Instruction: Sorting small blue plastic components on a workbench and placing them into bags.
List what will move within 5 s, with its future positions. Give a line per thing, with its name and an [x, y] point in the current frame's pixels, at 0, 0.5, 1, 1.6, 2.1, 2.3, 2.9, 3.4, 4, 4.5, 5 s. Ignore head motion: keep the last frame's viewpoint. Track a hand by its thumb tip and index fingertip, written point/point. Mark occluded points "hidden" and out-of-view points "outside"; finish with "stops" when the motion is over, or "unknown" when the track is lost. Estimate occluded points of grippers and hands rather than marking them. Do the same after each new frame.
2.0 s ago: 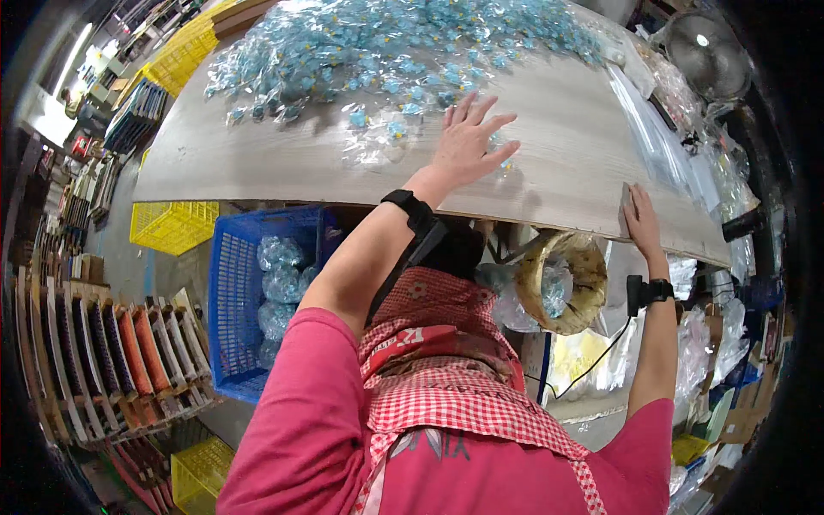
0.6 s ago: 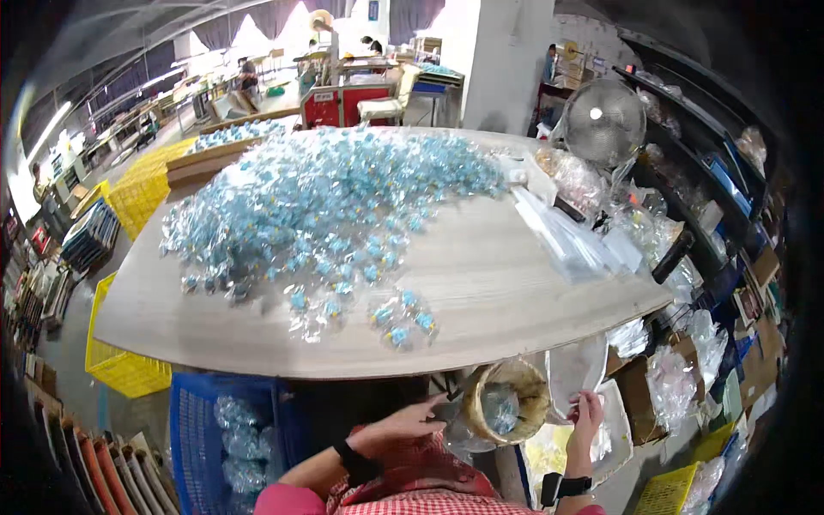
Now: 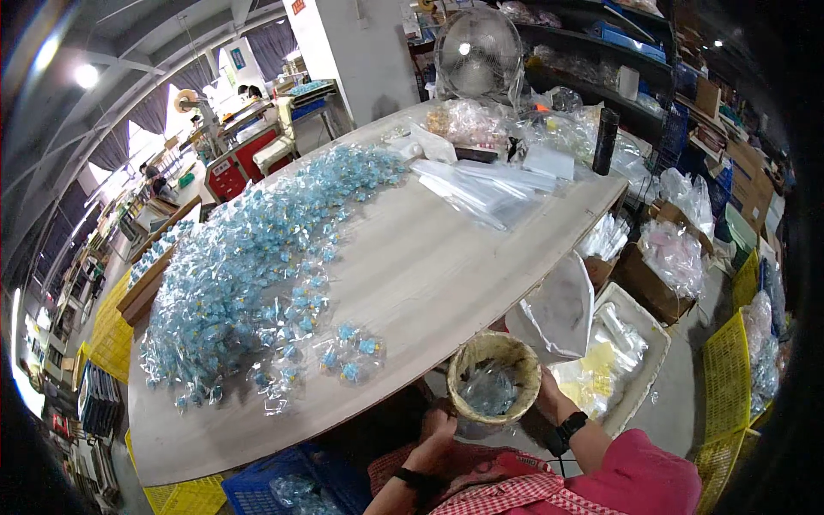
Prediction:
clear bag filled with blue components: [489, 397] [475, 395] [496, 403] [457, 438] [381, 489] [381, 507] [379, 511] [400, 504] [393, 493] [381, 500] outside
left hand: [450, 415]/[448, 411] [417, 408]/[421, 406] [464, 426]/[470, 425] [418, 464]/[428, 462] outside/[329, 512] outside/[322, 505] outside [371, 511]/[366, 507] outside outside outside
right hand: [528, 362]/[517, 357] [509, 350]/[495, 352] [546, 389]/[542, 378] [492, 462]/[481, 459] [435, 487]/[423, 482] [404, 505]/[389, 504] [415, 507]/[402, 509] [446, 495]/[432, 500] [452, 461]/[444, 464] [436, 463]/[430, 469] [430, 493]/[419, 496]

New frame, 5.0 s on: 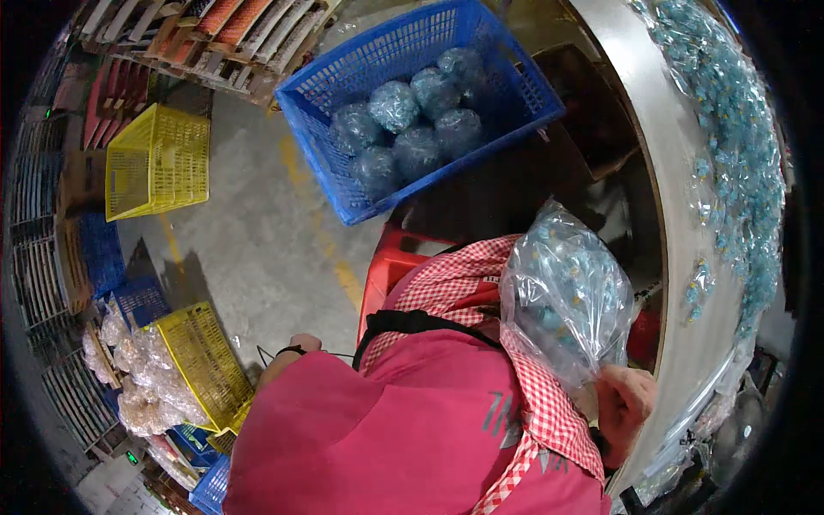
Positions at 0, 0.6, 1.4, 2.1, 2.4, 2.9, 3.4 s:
clear bag filled with blue components: [566, 299] [592, 290] [597, 304] [653, 367] [624, 357] [622, 292] [599, 298]
left hand: [315, 356]/[309, 353] [338, 359]/[338, 341] [553, 352]/[635, 248] [601, 371]/[587, 289] [627, 264]/[595, 240] [611, 253]/[614, 211] [587, 288]/[614, 258]
right hand: [594, 385]/[599, 378] [647, 391]/[651, 385] [627, 359]/[639, 349] [623, 439]/[642, 433] [629, 409]/[643, 403] [630, 328]/[634, 304] [654, 326]/[636, 336]

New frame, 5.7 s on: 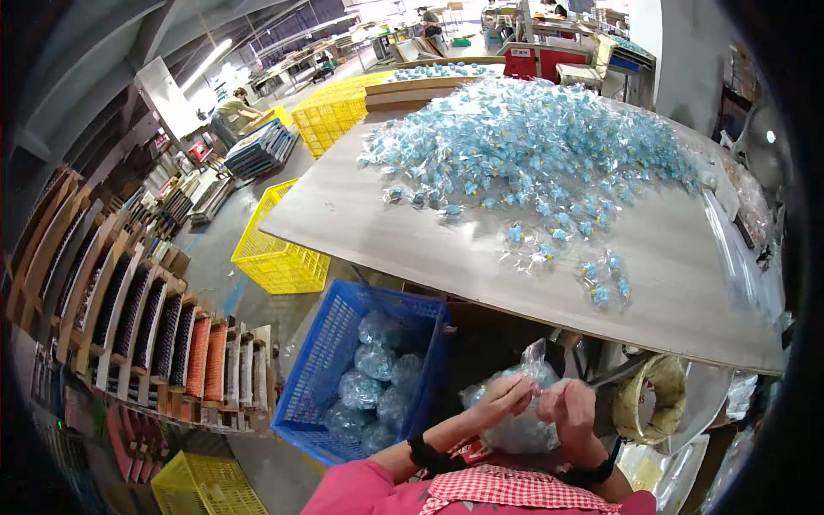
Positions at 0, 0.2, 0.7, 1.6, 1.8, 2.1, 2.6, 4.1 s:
left hand: [536, 394]/[535, 403] [531, 429]/[546, 414] [533, 402]/[533, 412] [504, 398]/[485, 400] [460, 425]/[448, 424] [482, 410]/[484, 423] [513, 411]/[520, 400] [506, 405]/[508, 408]
right hand: [568, 382]/[558, 396] [522, 410]/[505, 399] [535, 435]/[535, 428] [525, 399]/[527, 390] [537, 412]/[541, 411] [531, 405]/[541, 406] [513, 404]/[514, 399] [509, 397]/[506, 370]

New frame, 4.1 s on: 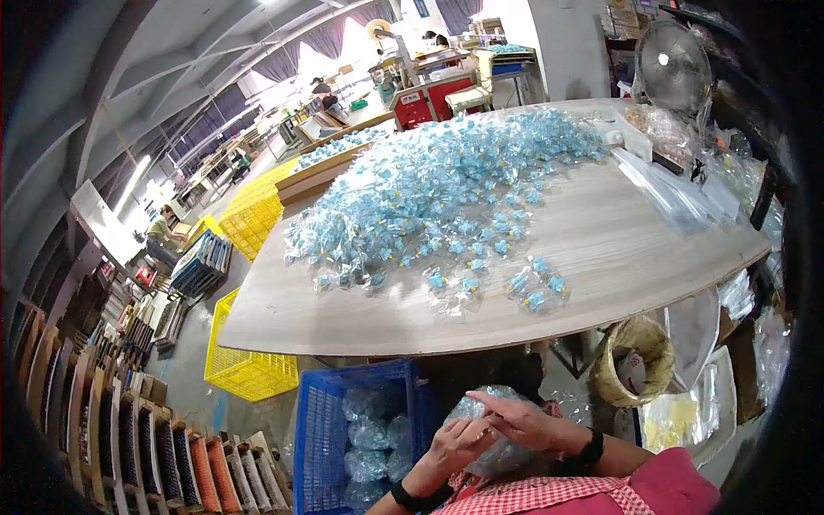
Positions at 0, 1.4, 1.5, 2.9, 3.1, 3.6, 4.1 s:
clear bag filled with blue components: [496, 431] [377, 438] [365, 426] hidden hidden hidden hidden
pile of wrapped blue components: [431, 191] [431, 191] [431, 191] [440, 196] [448, 195] [464, 196] [463, 195]
left hand: [489, 433]/[490, 435] [356, 427]/[357, 420] [349, 419]/[348, 412] [337, 240]/[335, 239] [349, 242]/[340, 241] [408, 226]/[395, 218] [465, 239]/[475, 208]
right hand: [486, 426]/[473, 405] [562, 399]/[555, 397] [567, 403]/[561, 401] [672, 307]/[671, 302] [698, 276]/[698, 264] [687, 237]/[695, 226] [693, 204]/[696, 203]

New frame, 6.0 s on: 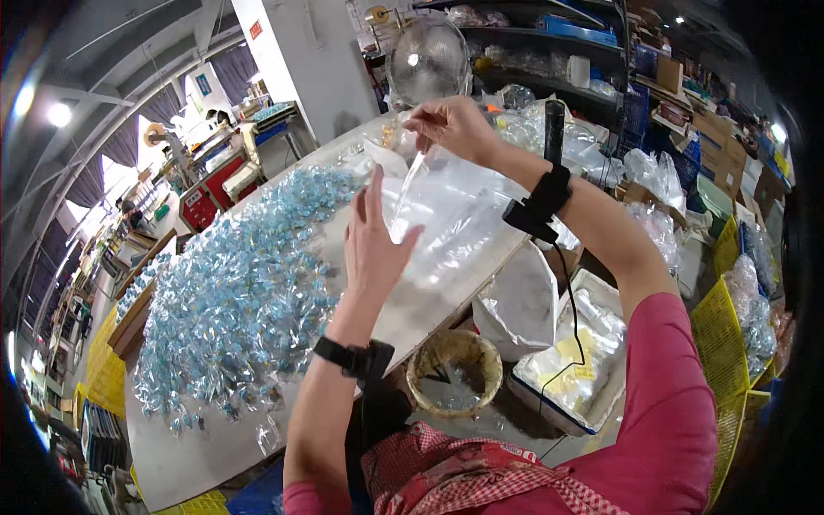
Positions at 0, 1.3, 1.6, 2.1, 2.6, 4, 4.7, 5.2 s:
large empty clear plastic bag: [444, 219] [317, 417] [343, 424] [470, 442] [512, 434] [479, 436] [459, 418] [444, 417]
stack of clear plastic bags: [470, 212] [443, 213] stops
left hand: [410, 226]/[372, 170] [387, 439]/[379, 447] [459, 435]/[445, 429] [533, 466]/[549, 439] [513, 455]/[509, 452] [485, 410]/[482, 408] [438, 395]/[428, 392] [435, 388]/[424, 362]
right hand: [407, 127]/[412, 132] [382, 235]/[367, 221] [477, 428]/[453, 417] [565, 425]/[558, 429] [574, 395]/[575, 385] [503, 397]/[505, 399] [509, 363]/[497, 350] [498, 336]/[498, 329]

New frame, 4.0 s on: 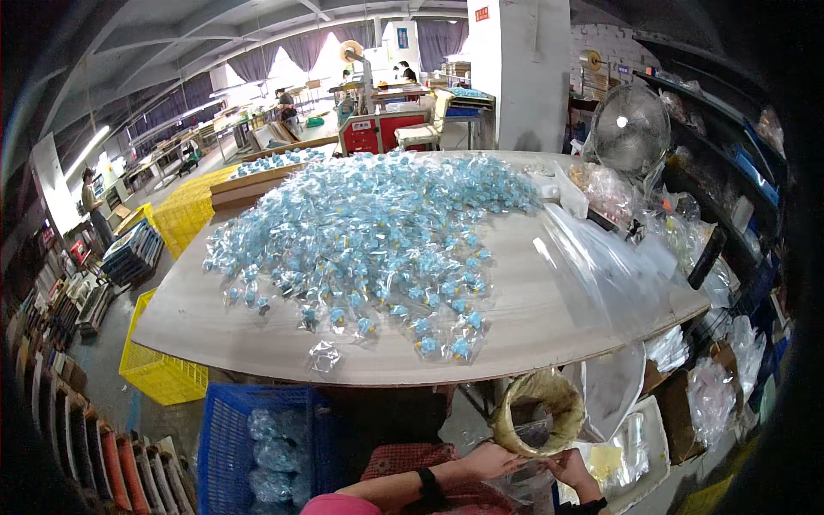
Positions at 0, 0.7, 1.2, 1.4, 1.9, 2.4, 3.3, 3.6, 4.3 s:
large empty clear plastic bag: [525, 479] [509, 454] [504, 446] [510, 441] [506, 448] [457, 437] [457, 437] [457, 437] hidden
small empty clear wrapper: [324, 357] [324, 357] [324, 357] [324, 357] [324, 357] [324, 357] [330, 331] [340, 325] [511, 386]
left hand: [523, 461]/[518, 458] [487, 424]/[479, 417] [493, 416]/[498, 388] [484, 417]/[483, 405] [490, 416]/[485, 410] [417, 409]/[418, 384] [344, 323]/[347, 319] [324, 318]/[342, 317] [503, 383]/[514, 369]
right hand: [541, 460]/[539, 462] [559, 434]/[559, 416] [571, 404]/[573, 399] [569, 412]/[568, 411] [569, 409]/[566, 403] [609, 396]/[607, 385] [431, 419]/[424, 407] [439, 423]/[433, 402] [515, 406]/[521, 387]

